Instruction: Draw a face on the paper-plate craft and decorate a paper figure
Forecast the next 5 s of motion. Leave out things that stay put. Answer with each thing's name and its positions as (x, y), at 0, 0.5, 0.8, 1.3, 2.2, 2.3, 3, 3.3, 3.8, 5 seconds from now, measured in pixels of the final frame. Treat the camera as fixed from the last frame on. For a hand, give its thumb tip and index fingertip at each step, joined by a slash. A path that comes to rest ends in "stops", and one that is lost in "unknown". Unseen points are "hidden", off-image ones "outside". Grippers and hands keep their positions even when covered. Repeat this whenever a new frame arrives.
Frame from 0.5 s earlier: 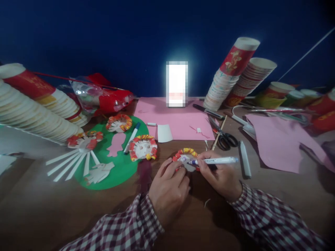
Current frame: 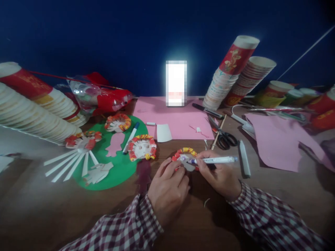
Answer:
right hand: (199, 160)/(197, 161) (199, 161)/(198, 163) (200, 161)/(198, 163) (201, 160)/(200, 162) (203, 158)/(202, 161) (203, 158)/(202, 160) (205, 159)/(204, 161) (205, 157)/(203, 161) (205, 158)/(204, 160) (196, 162)/(193, 162)

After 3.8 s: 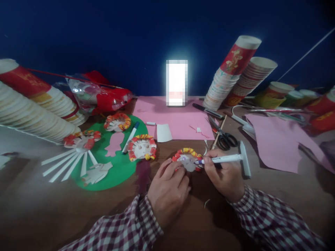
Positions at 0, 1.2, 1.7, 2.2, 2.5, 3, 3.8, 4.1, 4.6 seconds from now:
white marker with purple tip: (219, 160) (210, 164) (210, 164) (209, 164) (211, 163) (210, 163) (211, 163) (226, 157) (226, 158)
left hand: (192, 184)/(190, 176) (191, 184)/(188, 180) (191, 184)/(188, 181) (190, 184)/(188, 181) (190, 184)/(190, 180) (190, 184)/(189, 179) (191, 184)/(189, 179) (191, 184)/(190, 177) (198, 199)/(195, 195)
right hand: (206, 158)/(205, 161) (196, 163)/(194, 163) (196, 164)/(194, 165) (195, 164)/(193, 164) (199, 163)/(197, 163) (197, 163)/(194, 164) (198, 163)/(195, 163) (210, 155)/(207, 157) (211, 157)/(209, 158)

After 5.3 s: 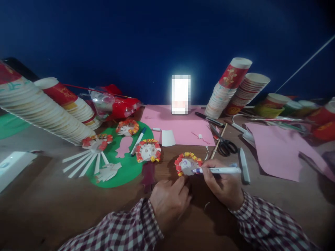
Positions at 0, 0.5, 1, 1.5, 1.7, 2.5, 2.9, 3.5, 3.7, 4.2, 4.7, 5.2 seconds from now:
white marker with purple tip: (217, 170) (211, 169) (210, 168) (211, 168) (212, 167) (213, 166) (214, 165) (222, 163) (222, 162) (221, 163) (225, 163) (213, 160)
left hand: (190, 193)/(190, 185) (189, 193)/(188, 185) (189, 192)/(189, 184) (189, 192)/(188, 184) (189, 191)/(188, 184) (189, 191)/(188, 185) (189, 191)/(189, 185) (190, 192)/(189, 186) (192, 194)/(191, 188) (201, 207)/(198, 202) (200, 206)/(198, 203) (197, 200)/(196, 196)
right hand: (205, 169)/(202, 170) (199, 168)/(197, 170) (198, 167)/(195, 170) (199, 167)/(197, 170) (199, 167)/(198, 170) (201, 165)/(200, 168) (202, 165)/(201, 167) (210, 160)/(208, 162) (210, 160)/(207, 162) (210, 162)/(207, 165) (212, 160)/(208, 158) (213, 159)/(206, 143)

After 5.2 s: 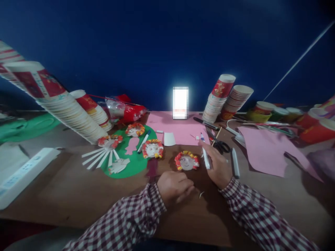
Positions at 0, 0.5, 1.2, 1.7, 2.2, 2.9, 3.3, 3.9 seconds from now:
white marker with purple tip: (205, 155) (205, 158) (203, 161) (202, 162) stops
white paper figure: (119, 166) (119, 166) (119, 166) (119, 166) (121, 172) (150, 181) (161, 180) (168, 179)
left hand: (192, 188)/(192, 185) (188, 208)/(187, 204) (137, 186)/(140, 183) (113, 164)/(117, 158) (118, 168)/(122, 167) (148, 179)/(150, 169) (158, 177)/(158, 167) (169, 186)/(172, 177)
right hand: (206, 155)/(200, 141) (208, 160)/(200, 144) (207, 163)/(197, 148) (205, 163)/(196, 149) stops

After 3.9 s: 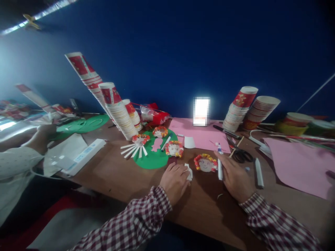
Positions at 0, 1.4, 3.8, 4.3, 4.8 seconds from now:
white marker with purple tip: (220, 165) (187, 198) (161, 170) (177, 182) (220, 215)
left hand: (188, 180)/(191, 173) (190, 207)/(187, 199) (163, 174)/(161, 173) (178, 187)/(177, 184) (214, 233)/(215, 227)
right hand: (222, 165)/(215, 151) (190, 203)/(178, 187) unknown

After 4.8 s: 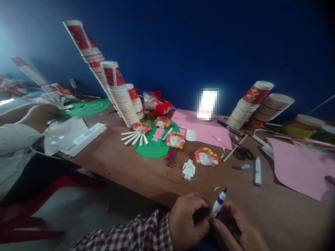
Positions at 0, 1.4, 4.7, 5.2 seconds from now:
white marker with purple tip: (217, 206) (259, 152) stops
left hand: (209, 221)/(211, 216) (180, 170)/(182, 168) (147, 146)/(145, 141) (163, 152)/(166, 147)
right hand: (215, 219)/(214, 215) (257, 152)/(259, 156) unknown

